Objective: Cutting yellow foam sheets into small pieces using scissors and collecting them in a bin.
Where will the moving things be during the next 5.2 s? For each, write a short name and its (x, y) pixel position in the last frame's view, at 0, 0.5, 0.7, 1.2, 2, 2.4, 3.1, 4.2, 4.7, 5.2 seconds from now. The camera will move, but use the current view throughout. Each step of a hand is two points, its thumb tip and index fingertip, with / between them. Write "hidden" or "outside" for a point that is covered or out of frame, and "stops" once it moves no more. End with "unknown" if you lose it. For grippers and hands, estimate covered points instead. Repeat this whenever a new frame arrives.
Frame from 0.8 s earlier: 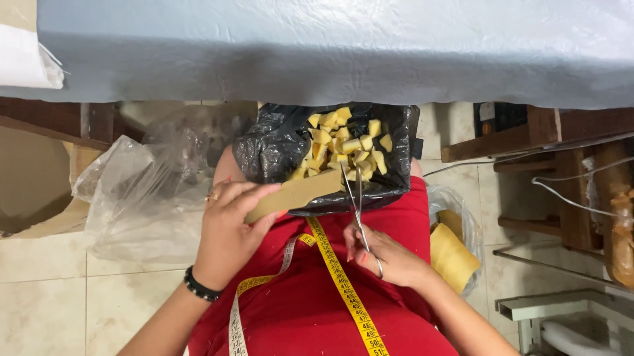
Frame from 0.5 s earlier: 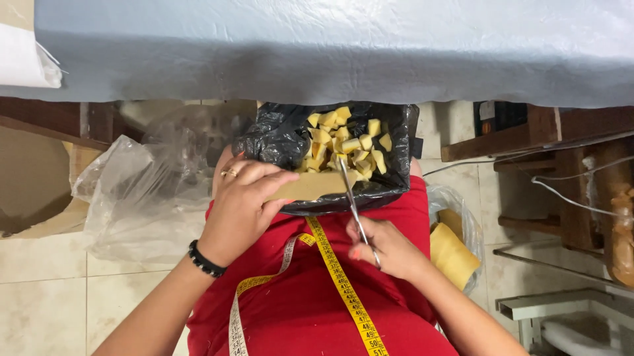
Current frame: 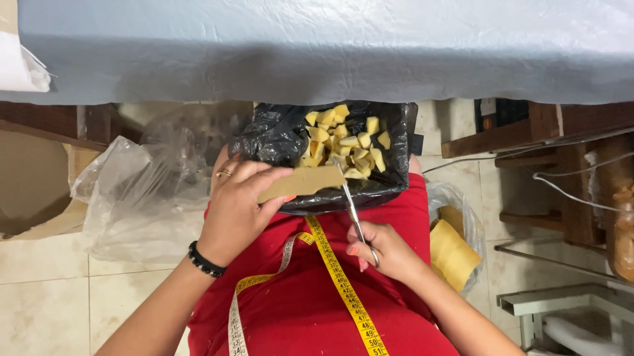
metal scissors: (354, 212) (347, 210) (348, 212) (351, 221) (346, 224) (344, 213) (345, 217) (344, 211) (343, 226) (340, 213)
yellow foam strip with tan backing: (299, 183) (309, 200) (305, 197) (309, 191) (304, 185) (309, 195) (321, 193) (320, 191) (318, 191) (315, 188)
left hand: (283, 198)/(290, 171) (302, 217)/(302, 193) (298, 215)/(296, 189) (298, 202)/(307, 180) (303, 198)/(302, 174) (309, 208)/(309, 182) (322, 206)/(326, 178) (316, 206)/(326, 181) (309, 194)/(310, 180) (311, 189)/(317, 173)
right hand: (346, 248)/(352, 250) (333, 244)/(342, 245) (333, 247)/(341, 252) (348, 268)/(346, 246) (345, 259)/(336, 251) (332, 249)/(341, 253) (335, 256)/(338, 242) (330, 249)/(340, 250) (337, 267)/(330, 247) (328, 245)/(338, 251)

